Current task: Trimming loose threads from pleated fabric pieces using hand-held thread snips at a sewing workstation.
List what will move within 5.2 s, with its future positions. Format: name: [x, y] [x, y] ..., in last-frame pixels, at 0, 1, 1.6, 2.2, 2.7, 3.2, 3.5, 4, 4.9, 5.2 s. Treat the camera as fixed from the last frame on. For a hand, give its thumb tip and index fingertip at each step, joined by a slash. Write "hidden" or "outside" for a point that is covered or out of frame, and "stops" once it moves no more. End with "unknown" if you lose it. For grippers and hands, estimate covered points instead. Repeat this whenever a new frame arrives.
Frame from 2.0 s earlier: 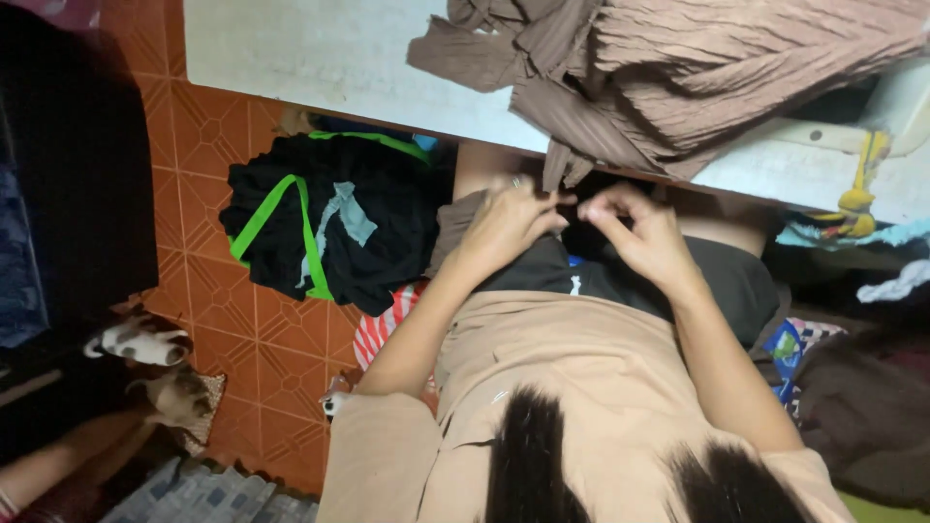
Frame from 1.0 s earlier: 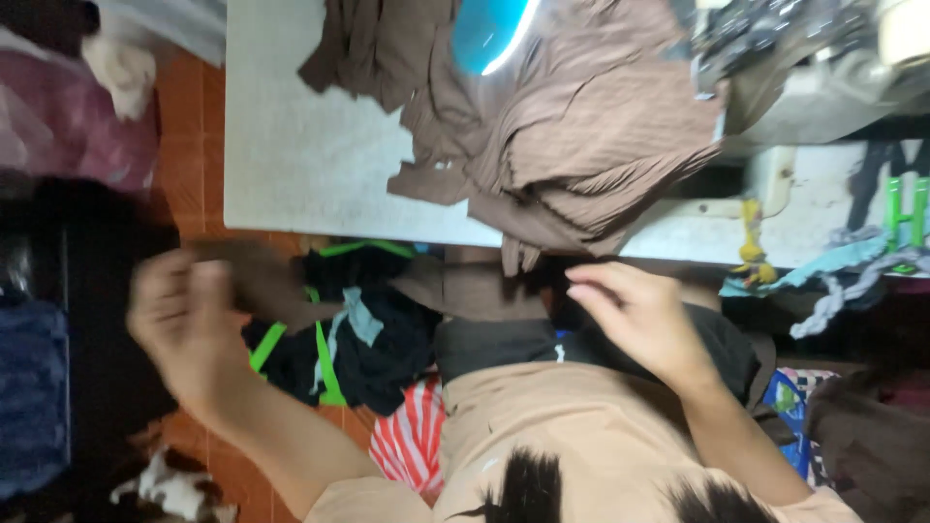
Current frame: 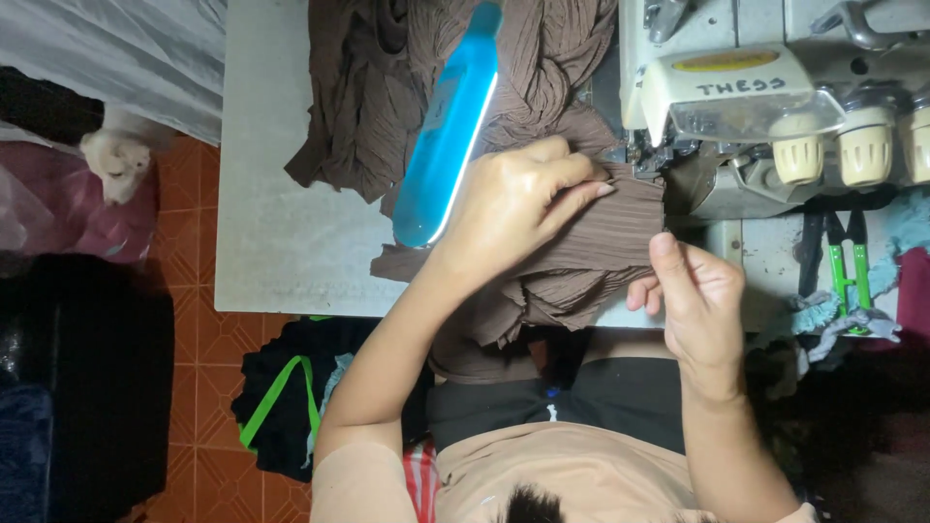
brown pleated fabric panel: [596, 232] [578, 194] [578, 194] [578, 248] [575, 245] [528, 201] [531, 194] [554, 180] [552, 190] [549, 186]
small brown fabric strip: hidden [497, 243] [593, 315] [618, 243] [612, 246] [634, 235] [645, 212] [624, 214] [607, 206] [604, 207]
left hand: [602, 186]/[587, 192] [339, 220]/[301, 205] [593, 296]/[584, 288] [636, 188]/[641, 160] [625, 191]/[614, 181] [625, 247]/[655, 189] [632, 263]/[636, 217] [612, 253]/[638, 224] [636, 279]/[654, 250] [606, 267]/[632, 244]
right hand: [666, 236]/[643, 282] [635, 286]/[648, 247] [635, 334]/[631, 291] [664, 254]/[646, 284] [615, 267]/[620, 304] [644, 268]/[634, 284] [657, 245]/[641, 239] [647, 257]/[640, 260] [670, 268]/[656, 281] [658, 258]/[640, 295]

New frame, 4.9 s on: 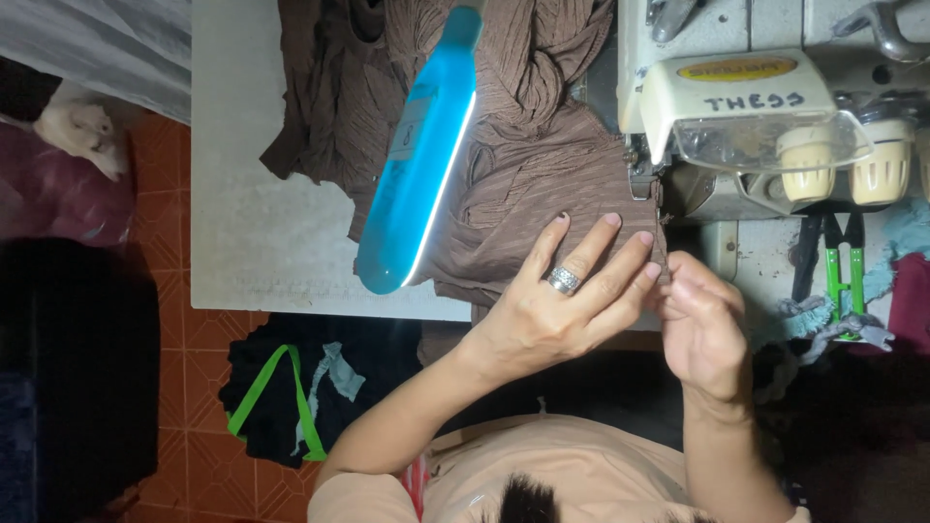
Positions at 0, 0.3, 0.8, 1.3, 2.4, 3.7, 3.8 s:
brown pleated fabric panel: [545, 196] [542, 192] [563, 149] [479, 236] [454, 200] hidden hidden
left hand: [633, 299]/[653, 269] [602, 287]/[630, 264] [578, 196]/[610, 174] [497, 283]/[465, 191] [445, 359]/[428, 333] unknown
right hand: [668, 283]/[653, 295] [655, 271]/[636, 308] [654, 215]/[642, 277] [591, 322]/[584, 345] [691, 431]/[687, 406] [624, 349]/[625, 329] [613, 353]/[618, 332]

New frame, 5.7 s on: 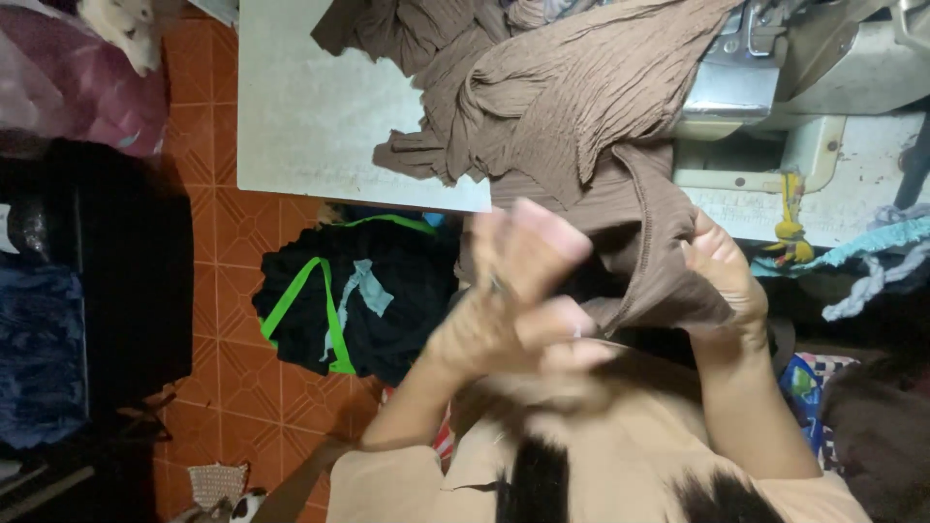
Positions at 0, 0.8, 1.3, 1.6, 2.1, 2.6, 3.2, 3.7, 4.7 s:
brown pleated fabric panel: [625, 232] outside [507, 110] [515, 127] [503, 143] [535, 145] [702, 115] [720, 104] [629, 164]
small brown fabric strip: [523, 260] [523, 260] [523, 260] [523, 260] hidden hidden hidden hidden [490, 258]
left hand: [612, 393]/[605, 336] [483, 138]/[502, 130] [492, 205]/[520, 186] [511, 221]/[465, 161] [504, 218]/[509, 190] [510, 193]/[513, 199] [769, 19]/[722, 15] [695, 52]/[716, 31] [560, 269]/[554, 271]
right hand: [676, 215]/[704, 204] [490, 91]/[475, 42] [576, 216]/[596, 156] [559, 188]/[554, 156] [569, 207]/[558, 212] [586, 212]/[573, 209] [713, 179]/[703, 157] [728, 171]/[744, 157] [751, 142]/[760, 186]

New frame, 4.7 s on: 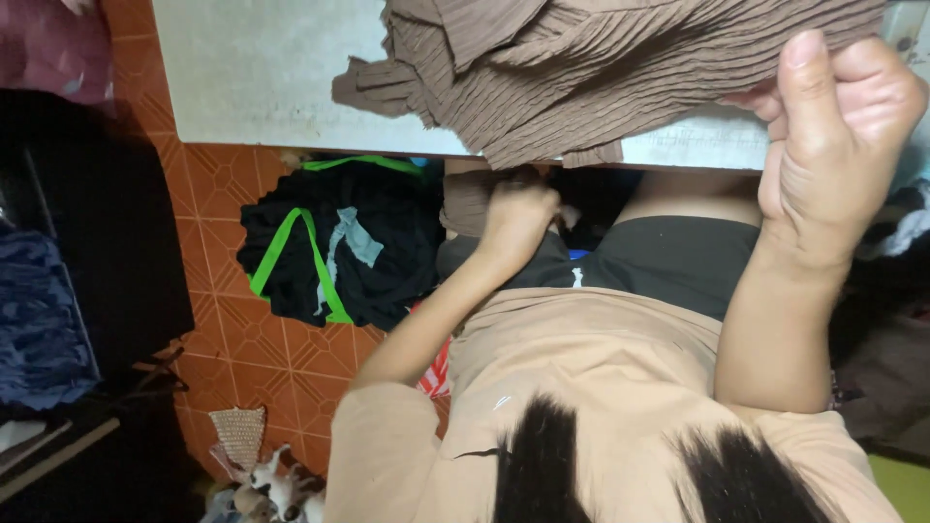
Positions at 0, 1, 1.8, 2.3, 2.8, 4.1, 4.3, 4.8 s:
brown pleated fabric panel: [639, 80] outside outside outside [729, 16] outside outside outside
small brown fabric strip: [480, 200] [617, 179] [731, 118] [746, 140] outside outside outside outside
left hand: [556, 209]/[550, 212] [559, 152]/[568, 113] [635, 140]/[684, 25] [719, 94]/[761, 91] outside outside outside [745, 36]/[814, 1]
right hand: [802, 38]/[805, 99] [684, 290]/[617, 185] [780, 107]/[711, 106] [842, 110]/[783, 131] [797, 58]/[806, 92] [823, 32]/[765, 72] [841, 29]/[797, 35] [774, 65]/[759, 74]

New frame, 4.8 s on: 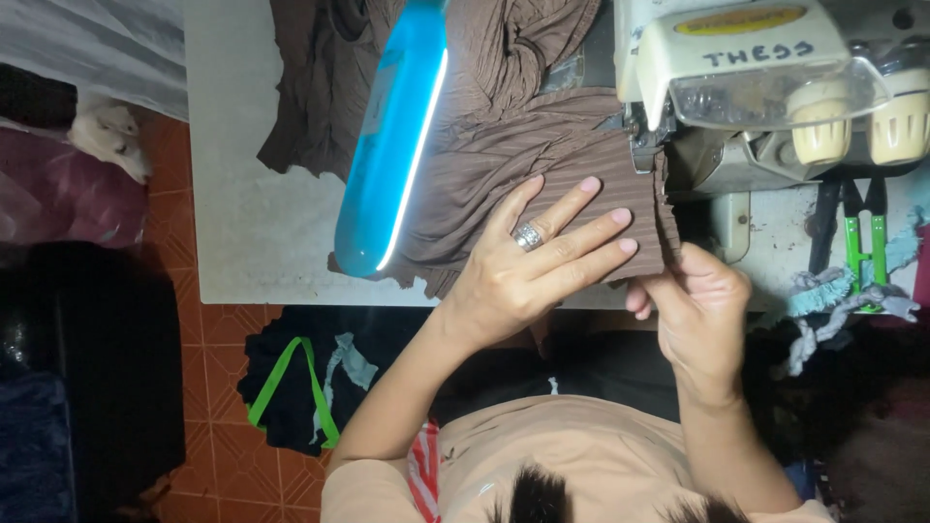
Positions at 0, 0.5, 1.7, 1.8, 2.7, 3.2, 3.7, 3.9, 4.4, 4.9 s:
green-handled thread snips: [865, 235] [865, 235] [865, 235] [865, 235] [729, 198] [631, 171] [651, 323] [597, 350] [490, 352] [594, 300]
brown pleated fabric panel: [538, 182] [540, 183] [401, 206] [393, 219] [416, 243] [398, 233] [395, 276] [424, 329] [386, 350] [357, 347]
left hand: [595, 258]/[628, 242] [619, 288]/[639, 255] [501, 123]/[565, 94] [503, 163]/[525, 160] [519, 222]/[488, 157] [494, 221]/[477, 158] [489, 303]/[481, 293] [440, 367]/[448, 345] [418, 379]/[433, 357] [451, 358]/[442, 354]
right hand: [640, 254]/[633, 258] [670, 263]/[640, 272] [890, 243]/[895, 245] [870, 254]/[899, 241] unknown

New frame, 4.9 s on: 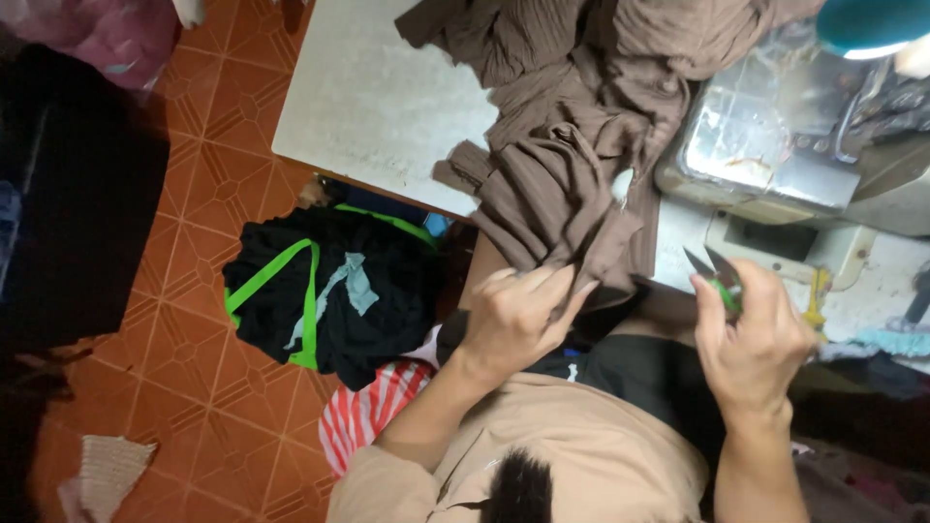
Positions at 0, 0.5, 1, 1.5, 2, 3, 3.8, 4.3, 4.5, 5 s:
green-handled thread snips: [719, 282] [659, 300] [698, 314] [657, 391] [708, 399] [543, 313] [581, 251] [675, 372] [677, 328] [617, 373]
brown pleated fabric panel: hidden hidden hidden [570, 149] [585, 155] [499, 284] [501, 290] [533, 337] [532, 360] [486, 303]
brown pleated fabric panel: [567, 218] [546, 283] [531, 364] [512, 344] [512, 344] hidden hidden hidden hidden hidden
left hand: [593, 279]/[578, 275] [552, 325]/[561, 306] [393, 285]/[382, 290] [459, 364]/[457, 326] [568, 172]/[574, 154] [480, 302]/[486, 298] [488, 316]/[523, 281] [439, 350]/[458, 315] [370, 296]/[365, 276] [421, 381]/[413, 346]
right hand: [696, 274]/[733, 263] [606, 316]/[640, 244] [670, 308]/[682, 313] [630, 401]/[628, 372] [661, 400]/[674, 354] [529, 315]/[545, 291] [571, 260]/[593, 245] [627, 377]/[634, 363] [640, 318]/[658, 328] [615, 378]/[623, 365]

